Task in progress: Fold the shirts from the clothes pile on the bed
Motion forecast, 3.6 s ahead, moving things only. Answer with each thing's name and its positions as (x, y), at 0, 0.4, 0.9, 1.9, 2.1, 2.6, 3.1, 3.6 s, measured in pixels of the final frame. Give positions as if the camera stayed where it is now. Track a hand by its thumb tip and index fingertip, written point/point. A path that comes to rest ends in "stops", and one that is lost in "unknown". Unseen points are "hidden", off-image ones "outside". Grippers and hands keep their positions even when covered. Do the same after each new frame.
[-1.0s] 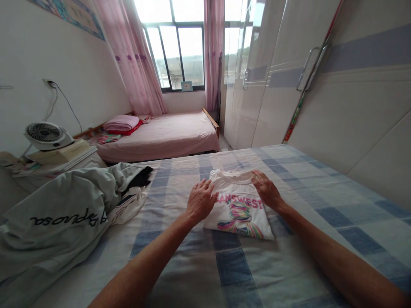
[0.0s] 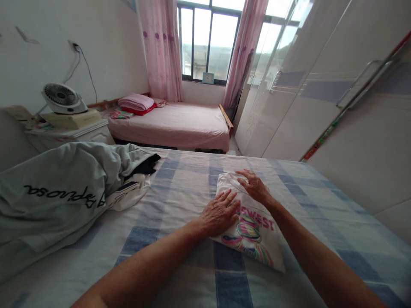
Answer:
white T-shirt with pink lettering and colorful print: (247, 222) (246, 221) (244, 220) (247, 219) (247, 219) (246, 219) (250, 201) (261, 210)
left hand: (238, 217)/(240, 202) (239, 217)/(241, 203) (240, 216)/(240, 202) (236, 216)/(240, 203) (235, 215)/(239, 203) (232, 246)/(254, 234) (236, 214)/(239, 206) (242, 219)/(247, 203)
right hand: (239, 178)/(235, 174) (221, 174)/(225, 176) (220, 170)/(226, 172) (249, 192)/(250, 182) (260, 191)/(264, 182) (263, 202)/(264, 191) (271, 246)/(260, 251) (277, 206)/(277, 205)

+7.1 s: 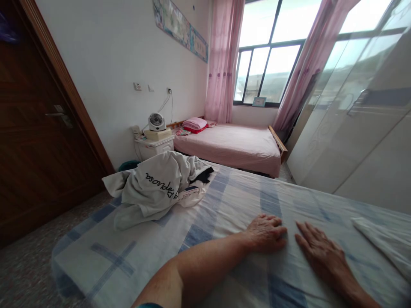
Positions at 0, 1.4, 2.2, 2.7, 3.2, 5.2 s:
pale gray-green T-shirt with black script: (156, 184) (218, 194) (256, 245) (273, 224) (267, 234) (266, 224)
left hand: (287, 242)/(285, 233) (251, 182)/(252, 181) (226, 196)/(230, 192) (208, 166)/(207, 154) (224, 195)/(215, 195) (233, 183)/(233, 178)
right hand: (302, 239)/(298, 225) (301, 234)/(299, 223) (318, 237)/(310, 227) outside (352, 229)/(348, 220) (324, 212)/(321, 199)

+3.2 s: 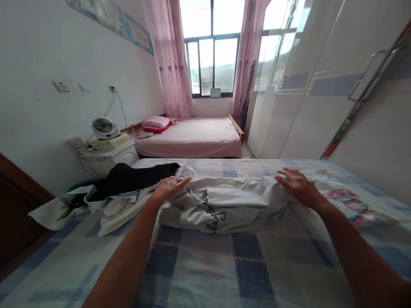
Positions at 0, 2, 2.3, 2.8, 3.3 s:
pale gray-green T-shirt with black script: (228, 204) (226, 197) (227, 196) (236, 181) (232, 216)
left hand: (188, 184)/(181, 187) (192, 171)/(193, 167) (190, 227)/(200, 211) (189, 182)/(192, 183) (196, 187)/(195, 180)
right hand: (278, 178)/(277, 174) (263, 173)/(262, 164) (274, 215)/(266, 200) (292, 185)/(286, 187) (273, 183)/(277, 190)

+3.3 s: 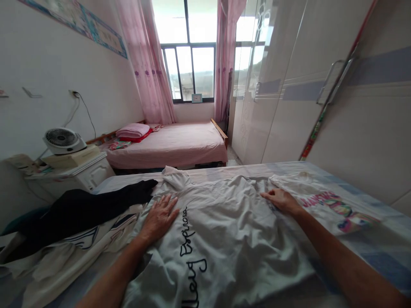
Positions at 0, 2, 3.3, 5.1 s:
pale gray-green T-shirt with black script: (222, 240) (221, 236) (219, 234) (209, 152)
left hand: (177, 208)/(177, 199) (177, 210)/(177, 199) (167, 183)/(165, 185) (141, 125)/(142, 128)
right hand: (262, 193)/(267, 201) (278, 191)/(275, 189) (256, 177)/(256, 179) (282, 131)/(281, 125)

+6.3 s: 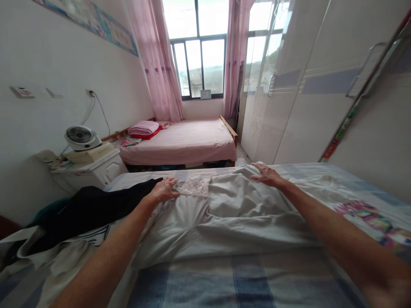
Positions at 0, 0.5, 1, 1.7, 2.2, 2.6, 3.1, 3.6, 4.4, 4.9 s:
pale gray-green T-shirt with black script: (228, 214) (226, 217) (222, 214) (217, 203) (228, 203) (229, 205) (228, 220) (228, 218) (230, 216) (232, 214)
left hand: (177, 193)/(178, 182) (170, 191)/(171, 191) (165, 193)/(166, 192) (171, 189)/(167, 175) (159, 226)/(152, 230) (150, 210)/(149, 210) (157, 225)/(159, 219) (195, 219)/(198, 204) stops
right hand: (252, 175)/(250, 165) (251, 174)/(249, 176) (238, 179)/(227, 174) (248, 175)/(243, 163) (303, 218)/(306, 211) (318, 201)/(314, 198) (315, 210)/(310, 209) (289, 194)/(289, 196) (302, 203)/(301, 195) (319, 218)/(319, 206)

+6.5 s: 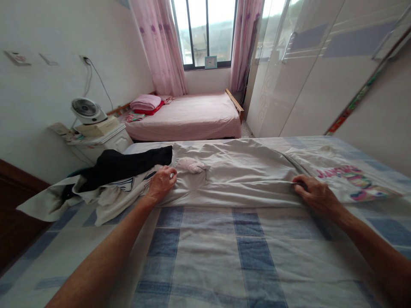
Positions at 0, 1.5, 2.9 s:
left hand: (175, 175)/(176, 175) (175, 198)/(181, 187) (179, 191)/(178, 178)
right hand: (295, 185)/(291, 184) (299, 197)/(292, 185) (247, 191)/(242, 178)

